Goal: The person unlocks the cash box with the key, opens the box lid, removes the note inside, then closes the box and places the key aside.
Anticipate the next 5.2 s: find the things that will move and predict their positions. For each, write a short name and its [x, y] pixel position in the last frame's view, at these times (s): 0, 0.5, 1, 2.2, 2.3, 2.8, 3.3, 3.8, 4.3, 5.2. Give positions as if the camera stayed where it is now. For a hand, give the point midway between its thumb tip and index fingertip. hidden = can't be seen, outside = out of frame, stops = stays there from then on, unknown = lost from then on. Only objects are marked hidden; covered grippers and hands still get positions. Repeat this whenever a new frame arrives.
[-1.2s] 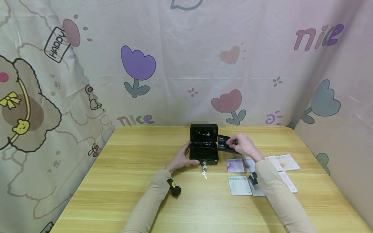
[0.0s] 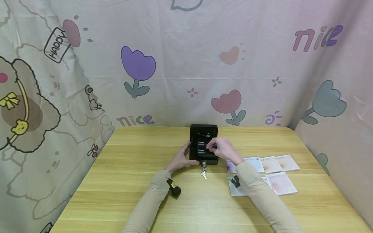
right hand: [206, 151] [200, 152] [199, 153] [198, 154] [198, 154] [197, 153] [202, 143] [212, 135] [220, 131] [218, 132]

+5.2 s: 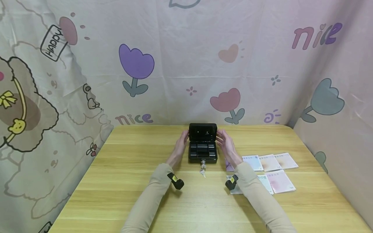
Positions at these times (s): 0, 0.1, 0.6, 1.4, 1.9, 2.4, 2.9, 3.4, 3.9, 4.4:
black metal cash box: [203, 146] [203, 146] [203, 147] [203, 149] [203, 149] [203, 149] [202, 148] [201, 148] [197, 148] [192, 144]
left hand: [182, 131] [182, 131] [186, 137] [186, 142] [186, 148] [186, 149] [185, 147] [185, 148] [184, 149] [181, 147]
right hand: [217, 130] [217, 130] [214, 133] [213, 145] [212, 150] [212, 151] [211, 150] [210, 150] [207, 151] [202, 157]

